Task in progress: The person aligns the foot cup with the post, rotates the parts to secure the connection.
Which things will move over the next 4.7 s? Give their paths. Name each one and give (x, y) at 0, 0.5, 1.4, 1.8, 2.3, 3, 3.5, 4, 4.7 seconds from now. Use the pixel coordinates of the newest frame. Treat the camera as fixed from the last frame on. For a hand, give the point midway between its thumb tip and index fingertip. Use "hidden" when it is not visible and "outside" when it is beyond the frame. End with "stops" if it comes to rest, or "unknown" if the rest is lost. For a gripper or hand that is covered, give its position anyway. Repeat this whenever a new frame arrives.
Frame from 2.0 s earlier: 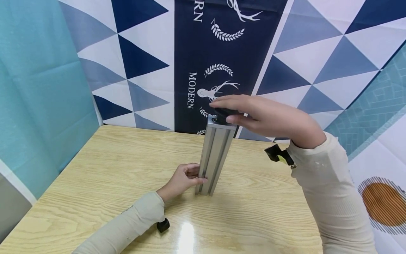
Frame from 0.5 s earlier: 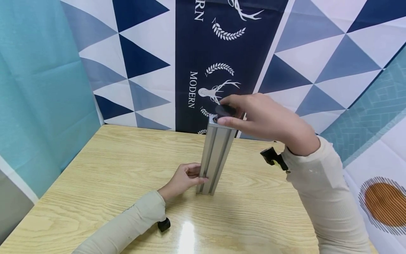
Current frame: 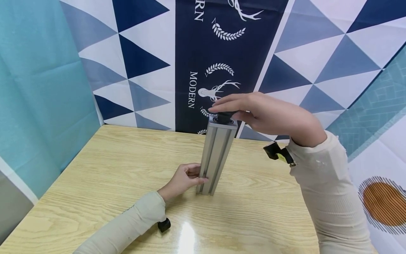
silver aluminum post: (215, 155) (215, 155) (215, 156) (215, 151) (227, 146) (224, 158) (212, 172) (211, 174) hidden
black foot cup: (225, 114) (225, 111) (225, 111) (228, 107) (245, 111) (269, 151) (252, 176) (249, 180) hidden
left hand: (214, 174) (214, 174) (213, 173) (217, 171) (222, 169) (202, 165) (193, 170) (193, 172) unknown
right hand: (230, 114) (225, 113) (224, 112) (229, 106) (250, 105) (275, 147) (258, 172) (255, 176) unknown

